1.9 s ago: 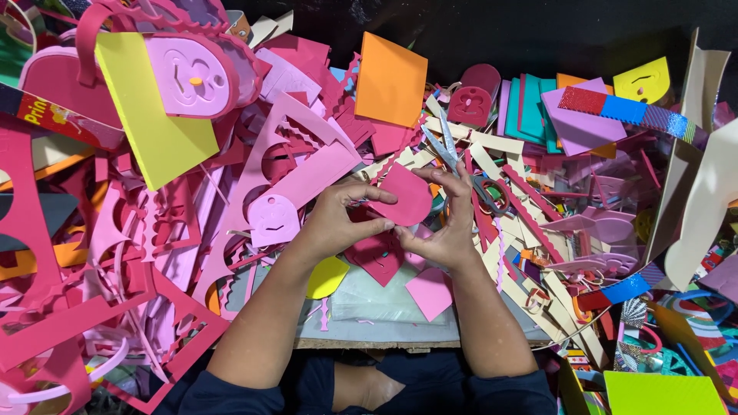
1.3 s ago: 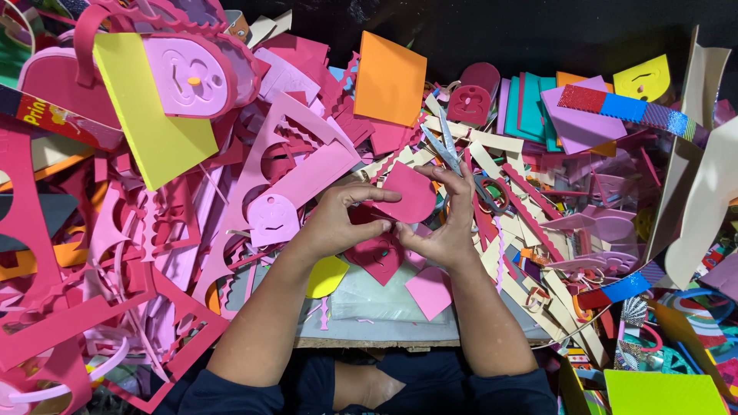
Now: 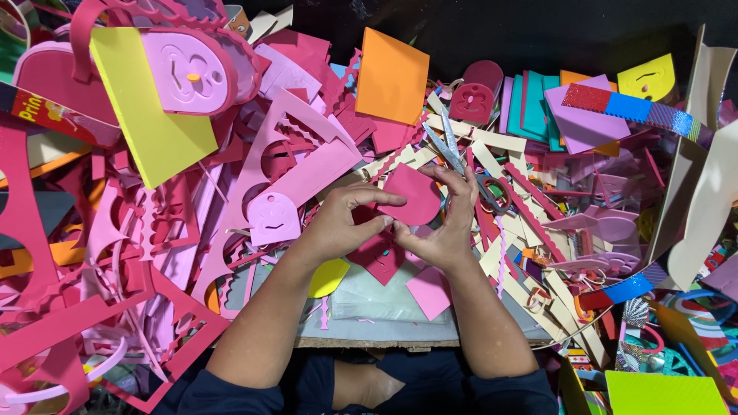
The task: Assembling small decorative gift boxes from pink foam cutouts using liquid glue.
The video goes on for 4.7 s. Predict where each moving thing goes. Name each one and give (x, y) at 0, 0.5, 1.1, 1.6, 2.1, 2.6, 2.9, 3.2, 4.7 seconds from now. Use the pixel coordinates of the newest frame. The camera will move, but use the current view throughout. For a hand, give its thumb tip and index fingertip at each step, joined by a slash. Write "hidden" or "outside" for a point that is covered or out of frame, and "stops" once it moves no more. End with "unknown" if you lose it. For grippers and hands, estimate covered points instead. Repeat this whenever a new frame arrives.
clear box with pink foam ends and teal nose: (409, 196) (411, 195) (414, 193) (414, 193) (414, 193) (408, 189) (396, 187) (388, 175) (406, 222)
left hand: (389, 222)/(403, 202) (391, 219)/(404, 194) (392, 214)/(390, 188) (391, 210)/(389, 189) (391, 209)/(388, 188) (389, 194)/(379, 162) (366, 178)/(366, 171) (376, 207)/(364, 149) (411, 246)/(420, 195)
right hand: (396, 221)/(434, 171) (396, 220)/(435, 168) (398, 215)/(444, 169) (398, 215)/(447, 170) (396, 213)/(448, 169) (414, 220)/(453, 170) (430, 222)/(458, 172) (429, 226)/(457, 176) (399, 215)/(425, 174)

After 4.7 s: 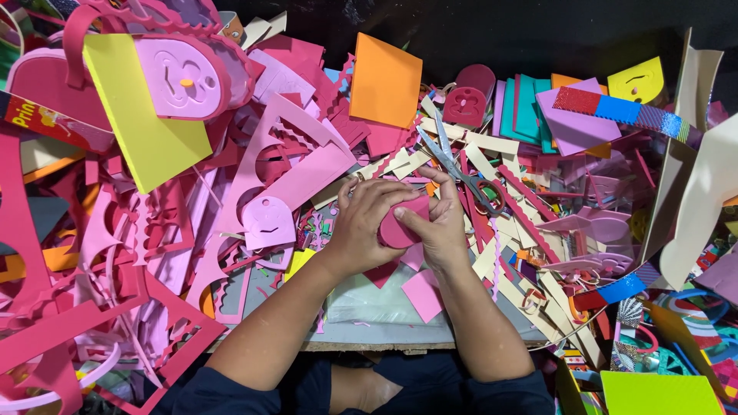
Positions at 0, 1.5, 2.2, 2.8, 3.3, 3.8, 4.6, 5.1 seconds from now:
clear box with pink foam ends and teal nose: (402, 221) (396, 220) (387, 210) (391, 214) stops
left hand: (408, 244)/(416, 194) (406, 241)/(407, 190) (397, 238)/(395, 178) (399, 241)/(400, 184) stops
right hand: (395, 214)/(421, 174) (408, 202)/(428, 168) (403, 200)/(415, 175) stops

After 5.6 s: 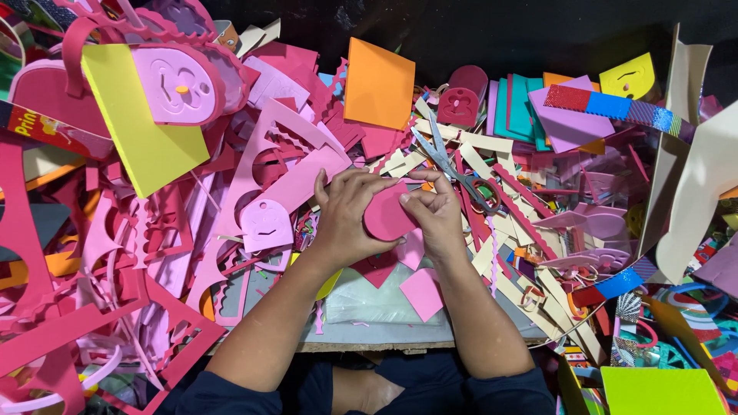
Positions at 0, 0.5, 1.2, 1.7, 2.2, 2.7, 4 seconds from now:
clear box with pink foam ends and teal nose: (389, 213) (390, 216) (392, 218) (394, 217) (394, 218) (380, 210) (374, 187)
left hand: (402, 238)/(395, 181) (403, 246)/(398, 186) (402, 246)/(396, 182) (403, 240)/(395, 191) (400, 242)/(395, 192) (392, 232)/(386, 181) (386, 222)/(363, 159)
right hand: (401, 198)/(410, 176) (402, 198)/(412, 176) (395, 203)/(411, 173) (398, 204)/(416, 174) (400, 206)/(417, 175) (385, 216)/(409, 167) (399, 206)/(410, 172)

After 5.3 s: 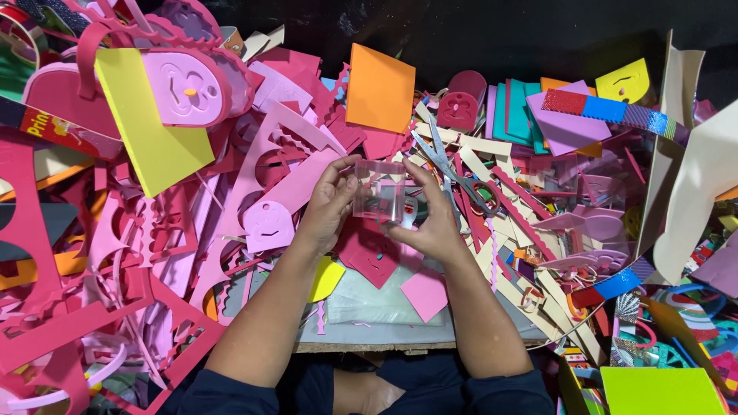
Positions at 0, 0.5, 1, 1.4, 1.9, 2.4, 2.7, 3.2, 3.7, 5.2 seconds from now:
clear box with pink foam ends and teal nose: (379, 191) (393, 181) (380, 177) (355, 157) (356, 158) (345, 152) (344, 153) (332, 146) stops
metal scissors with dark handles: (453, 178) (453, 178) (453, 178) (453, 178) (460, 176) (453, 168) (453, 168) (459, 167) (460, 166) (465, 162)
lilac scalloped foam strip: (495, 259) (495, 259) (495, 259) hidden hidden hidden hidden hidden hidden (501, 169)
left hand: (357, 176)/(357, 156) (363, 191)/(355, 150) (352, 180)/(321, 140) (325, 163)/(314, 141) (330, 161)/(314, 141) (310, 155)/(304, 144) (309, 153)/(305, 142) (298, 152)/(293, 140) stops
right hand: (380, 230)/(407, 160) (397, 213)/(418, 160) (421, 192)/(437, 147) (548, 162)/(557, 154) (462, 209)/(466, 193) (413, 184)/(413, 179) (442, 201)/(440, 195) (455, 192)/(455, 181) (445, 205)/(451, 171) (514, 148)/(512, 133)

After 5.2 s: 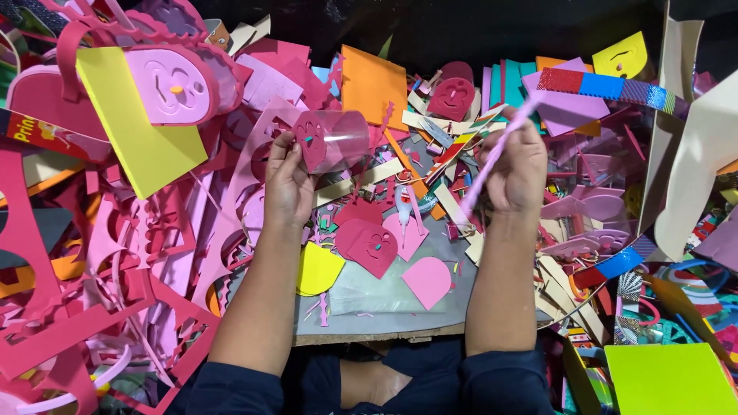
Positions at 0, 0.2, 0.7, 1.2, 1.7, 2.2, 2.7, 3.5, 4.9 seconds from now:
metal scissors with dark handles: (447, 139) (447, 139) (447, 139) (447, 139) (447, 139) (477, 149) (471, 160) hidden (498, 161)
lilac scalloped foam strip: (498, 152) (454, 208) (420, 226) (413, 224) (412, 232) stops
long beige strip: (461, 127) (461, 127) (461, 127) (461, 127) (461, 127) (461, 127) (461, 127) (548, 122) (477, 174)
multicolored striped strip: (464, 141) (464, 141) (464, 141) (464, 141) (464, 141) (508, 136) (502, 132) (483, 121) (483, 121)
right hand: (510, 130)/(508, 115) (451, 189)/(441, 154) (436, 189)/(431, 175) (414, 219)/(412, 208) (422, 179)/(431, 165) (491, 174)/(488, 156) (472, 179)/(493, 134) (536, 142)/(546, 142) (500, 157)/(504, 154)

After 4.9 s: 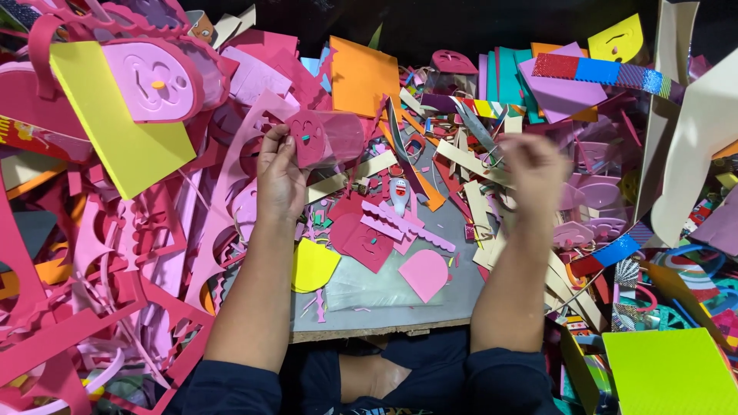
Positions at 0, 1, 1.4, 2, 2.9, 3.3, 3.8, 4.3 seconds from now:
metal scissors with dark handles: (494, 150) (425, 156) (429, 182) stops
clear box with plain pink foam end: hidden hidden hidden (585, 199) (593, 186) stops
bunch of beige strips with key rings: hidden (504, 185) (487, 154) (487, 187) (487, 187) (496, 194) (464, 163) (444, 122)
right hand: (495, 146)/(500, 143) (429, 173)/(428, 134) (474, 151)/(513, 134) (487, 170)/(492, 160) (526, 178)/(525, 163) (507, 210)/(515, 175) (490, 206)/(493, 190) (433, 157)/(474, 116)

